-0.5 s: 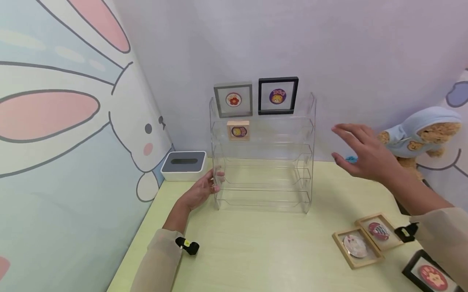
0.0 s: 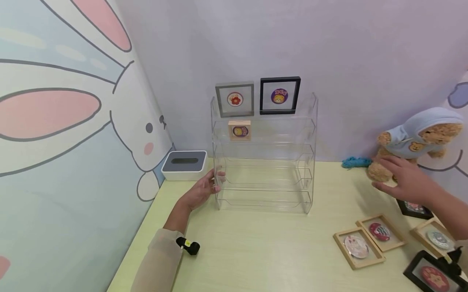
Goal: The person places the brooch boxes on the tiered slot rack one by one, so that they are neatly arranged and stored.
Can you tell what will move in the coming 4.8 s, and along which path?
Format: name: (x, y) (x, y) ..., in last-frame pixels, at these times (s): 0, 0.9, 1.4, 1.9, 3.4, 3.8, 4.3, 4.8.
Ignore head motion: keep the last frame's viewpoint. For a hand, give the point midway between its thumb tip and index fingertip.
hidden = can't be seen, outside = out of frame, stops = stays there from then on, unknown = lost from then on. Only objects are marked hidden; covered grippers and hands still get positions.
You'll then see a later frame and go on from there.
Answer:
small black brooch box: (415, 208) (412, 205) (410, 203) (409, 201) (351, 152) (330, 143) (294, 130) (276, 123)
right hand: (378, 173) (414, 201) unknown

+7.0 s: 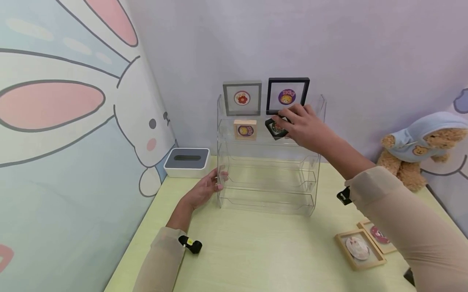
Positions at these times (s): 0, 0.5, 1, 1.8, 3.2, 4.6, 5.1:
wooden box with green brooch: (436, 242) (436, 242) (436, 242) (436, 242) (436, 242) hidden (430, 215)
right hand: (281, 128) (283, 126) (287, 127) (292, 131) (416, 199) unknown

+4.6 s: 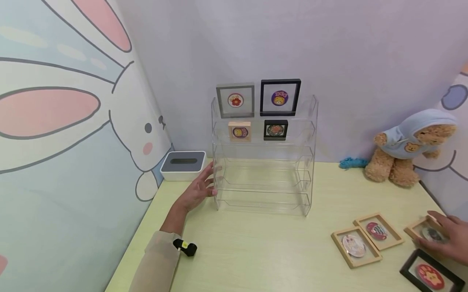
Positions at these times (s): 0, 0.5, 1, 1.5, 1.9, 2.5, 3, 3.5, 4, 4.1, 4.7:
wooden box with green brooch: hidden (419, 210) (383, 181) (351, 169) (319, 163) (276, 152) (257, 146) (247, 145) (245, 151) (245, 151) (240, 151)

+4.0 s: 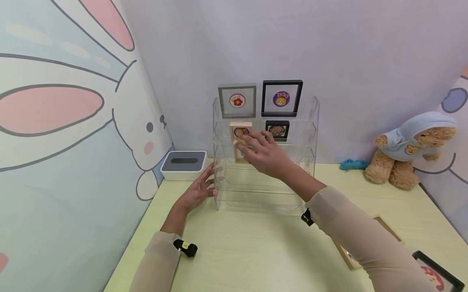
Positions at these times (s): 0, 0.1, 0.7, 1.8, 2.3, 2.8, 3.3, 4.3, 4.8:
right hand: (240, 152) (240, 153) (237, 155) (286, 161) (325, 172) (364, 191) (376, 222) (380, 234) (381, 222)

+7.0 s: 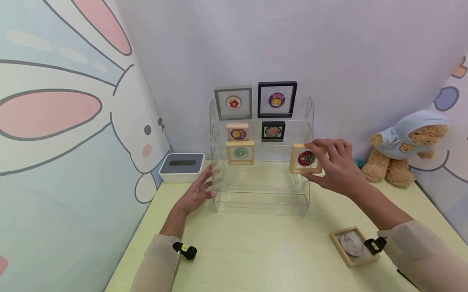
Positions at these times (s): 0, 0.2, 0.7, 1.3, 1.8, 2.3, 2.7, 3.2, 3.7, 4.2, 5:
wooden box with red brooch: (306, 159) (298, 156) (279, 150) (273, 148) (274, 147) (272, 147) (270, 147) (270, 149) (272, 152) stops
right hand: (308, 161) (298, 158) (279, 152) (272, 150) (273, 149) (271, 150) (269, 151) (269, 152) (270, 153) (274, 153) (323, 175)

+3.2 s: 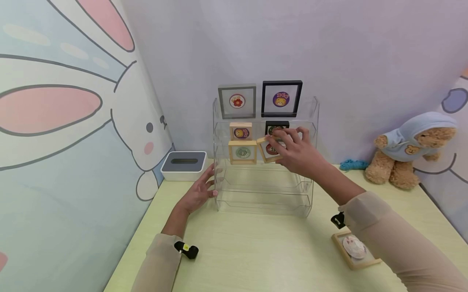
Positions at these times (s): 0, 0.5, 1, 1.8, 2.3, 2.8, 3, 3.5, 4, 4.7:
wooden box with white-pink brooch: (355, 248) (355, 248) (355, 248) (355, 248) (355, 248) (359, 251) (358, 250) (358, 250) (355, 241) (343, 199)
right hand: (272, 152) (273, 153) (277, 153) (327, 177) (344, 214) (359, 241) (361, 242) (364, 255) (360, 245) (351, 204)

